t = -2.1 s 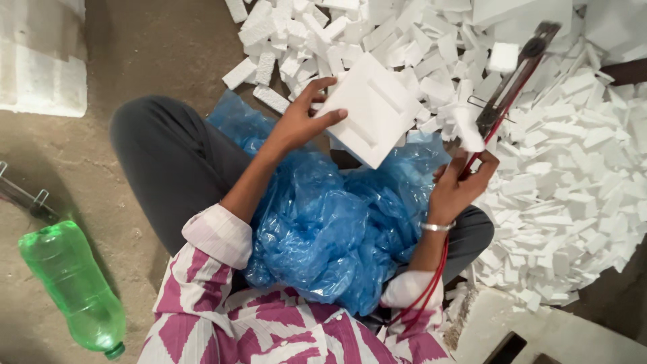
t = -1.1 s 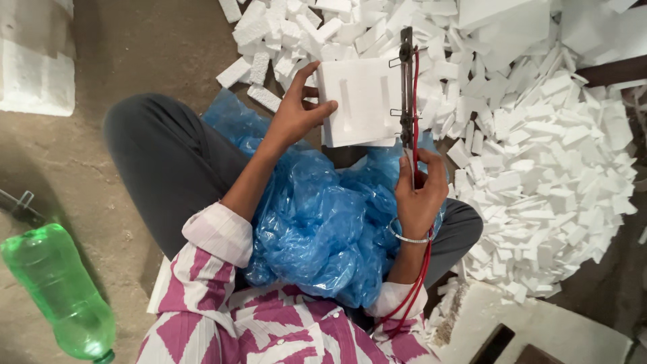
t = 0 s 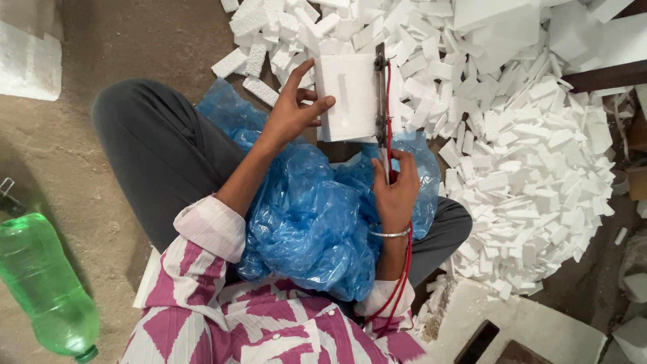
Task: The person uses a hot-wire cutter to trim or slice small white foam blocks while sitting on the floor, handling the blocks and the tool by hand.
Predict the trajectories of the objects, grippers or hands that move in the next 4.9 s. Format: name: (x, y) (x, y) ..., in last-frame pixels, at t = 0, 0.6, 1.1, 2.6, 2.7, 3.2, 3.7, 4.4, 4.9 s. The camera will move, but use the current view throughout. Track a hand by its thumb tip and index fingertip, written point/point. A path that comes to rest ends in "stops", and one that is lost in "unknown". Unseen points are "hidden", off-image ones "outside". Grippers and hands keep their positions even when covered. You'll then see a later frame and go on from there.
hot-wire cutter with red cable: (383, 113) (362, 112) (350, 113) (533, 114) (528, 112) (513, 120) (426, 123) (410, 117) (402, 118)
square white foam block: hidden hidden hidden outside outside (361, 100) (369, 101) stops
left hand: (332, 101)/(310, 62) (332, 101)/(310, 61) (332, 101)/(311, 62) outside outside (338, 122)/(327, 122) (347, 128)/(331, 114) (348, 128)/(330, 103) (348, 127)/(330, 92)
right hand: (375, 159)/(388, 155) (353, 162)/(369, 155) (350, 164)/(361, 159) (498, 134)/(504, 141) (494, 135)/(501, 142) (477, 154)/(483, 157) (416, 173)/(426, 168) (404, 163)/(414, 155) (394, 162)/(404, 156)

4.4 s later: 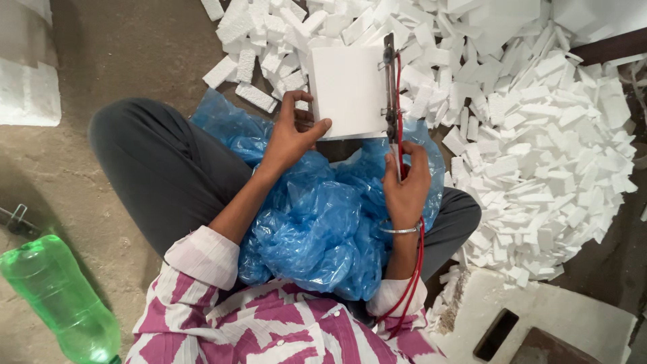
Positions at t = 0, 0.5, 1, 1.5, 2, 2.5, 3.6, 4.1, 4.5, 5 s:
hot-wire cutter with red cable: (392, 105) (383, 108) (365, 109) (350, 108) (366, 105) (471, 117) (460, 108) (466, 109) (435, 101) (391, 99)
square white foam block: (351, 92) (353, 90) (353, 89) (353, 88) (352, 88) (349, 75) (339, 95) (341, 94) (345, 93) (346, 90)
left hand: (329, 123)/(309, 99) (328, 122)/(308, 87) (328, 123)/(309, 88) (328, 122)/(309, 88) (325, 121)/(303, 87) (300, 58)/(306, 54) (363, 88)/(383, 77) (289, 87)/(250, 57) (317, 110)/(296, 72) (319, 107)/(297, 69)
right hand: (390, 154)/(400, 145) (379, 154)/(389, 147) (362, 159)/(371, 150) (348, 160)/(359, 152) (359, 166)/(370, 159) (441, 146)/(452, 149) (435, 140)/(443, 144) (441, 140)/(447, 144) (415, 156)/(428, 153) (386, 155)/(398, 146)

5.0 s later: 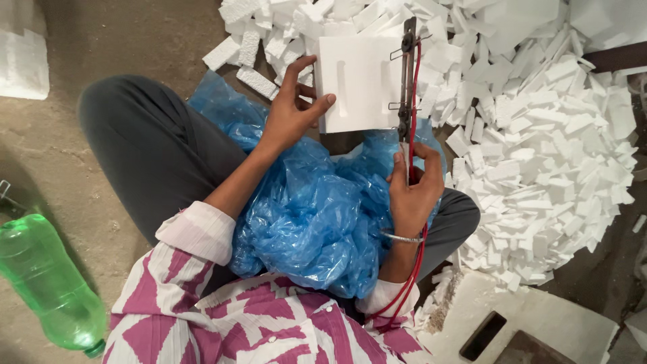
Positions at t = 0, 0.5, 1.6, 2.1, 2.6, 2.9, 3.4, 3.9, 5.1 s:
hot-wire cutter with red cable: (407, 96) (392, 102) (354, 100) (352, 100) (507, 105) (526, 108) (540, 97) (516, 94) (401, 94)
square white foam block: (360, 84) (360, 83) (361, 81) (360, 82) outside hidden hidden hidden hidden
square white foam block: hidden hidden hidden hidden hidden hidden outside (363, 71) (361, 77)
left hand: (332, 99)/(311, 57) (333, 99)/(312, 56) (332, 97)/(312, 57) (329, 95)/(310, 58) (128, 71)/(120, 36) outside outside (318, 77)/(311, 81) (337, 107)/(316, 75)
right hand: (398, 154)/(410, 146) (384, 152)/(395, 146) (353, 156)/(364, 147) (349, 157)/(357, 151) (468, 139)/(475, 142) (483, 137)/(488, 142) (497, 122)/(503, 129) (478, 129)/(482, 135) (392, 146)/(401, 140)

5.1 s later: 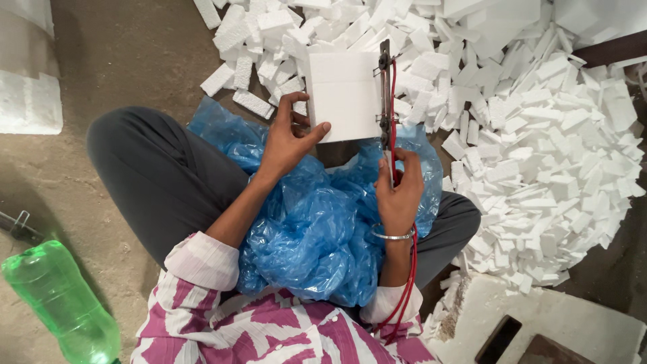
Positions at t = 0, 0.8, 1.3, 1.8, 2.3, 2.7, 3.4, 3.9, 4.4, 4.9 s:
hot-wire cutter with red cable: (387, 109) (368, 114) (351, 114) (341, 113) (353, 110) (480, 108) (465, 109) (457, 109) (449, 104) (380, 114)
left hand: (327, 126)/(306, 97) (321, 122)/(308, 97) (321, 122)/(307, 98) (322, 120)/(308, 97) (322, 121)/(302, 92) (308, 77)/(313, 66) (352, 60)/(357, 54) (335, 75)/(341, 58) (308, 124)/(287, 89) (318, 126)/(294, 88)
right hand: (383, 159)/(391, 153) (364, 161)/(374, 153) (348, 163)/(359, 155) (342, 162)/(351, 157) (352, 167)/(361, 161) (447, 148)/(458, 150) (440, 146)/(448, 150) (434, 143)/(441, 147) (426, 149)/(436, 149) (375, 167)/(387, 160)

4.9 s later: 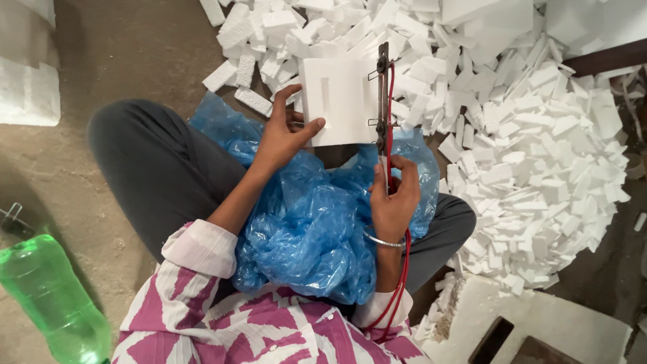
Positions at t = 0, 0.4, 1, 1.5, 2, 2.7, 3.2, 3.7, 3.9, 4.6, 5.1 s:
hot-wire cutter with red cable: (383, 113) (375, 115) (360, 116) (345, 115) (334, 115) (478, 99) (520, 111) (514, 93) (508, 102) (465, 117) (428, 110)
square white foam block: (343, 101) (342, 99) (343, 98) (343, 98) (345, 97) (311, 112) hidden hidden hidden hidden hidden
square white foam block: hidden hidden hidden hidden hidden hidden hidden outside (358, 44) (331, 61) (352, 86)
left hand: (321, 124)/(298, 86) (317, 121)/(298, 87) (315, 120)/(298, 88) (316, 119)/(299, 88) (318, 119)/(299, 88) (259, 103)/(255, 70) outside outside (321, 67)/(311, 64) (303, 96)/(293, 99) (324, 111)/(310, 91)
right hand: (378, 165)/(389, 158) (373, 162)/(383, 157) (356, 163)/(367, 159) (344, 165)/(355, 158) (336, 166)/(347, 160) (442, 147)/(451, 147) (486, 141)/(493, 147) (483, 130)/(483, 135) (479, 135)/(479, 140) (441, 155)/(446, 158) (413, 163)/(420, 162)

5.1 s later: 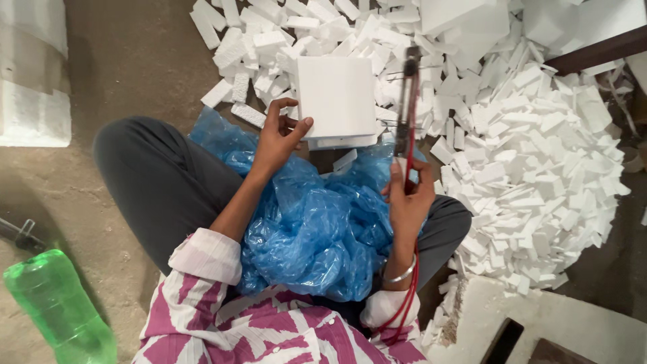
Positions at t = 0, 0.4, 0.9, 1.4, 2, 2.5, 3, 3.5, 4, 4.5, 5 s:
hot-wire cutter with red cable: (406, 114) (382, 107) (367, 112) (352, 112) (330, 112) (364, 100) (465, 135) (457, 118) (395, 108) (379, 100) (368, 110)
square white foam block: (336, 97) (340, 96) (337, 96) (335, 96) (334, 95) (336, 94) (339, 95) (336, 111) (342, 99) (341, 98) (337, 95)
left hand: (310, 120)/(297, 104) (315, 123)/(298, 104) (312, 120)/(297, 102) (311, 120)/(297, 98) (310, 119)/(298, 98) (311, 119)/(299, 101) (294, 79)/(303, 74) (303, 91)/(290, 75) (309, 99)/(284, 77) (309, 97)/(295, 84) (308, 97)/(294, 83)
right hand: (396, 164)/(403, 163) (377, 156)/(386, 153) (365, 152)/(373, 151) (347, 155)/(356, 153) (329, 157)/(337, 153) (349, 155)/(360, 151) (433, 160)/(438, 164) (430, 153)/(434, 159) (391, 157)/(401, 153) (378, 150)/(388, 145) (368, 152)/(377, 148)

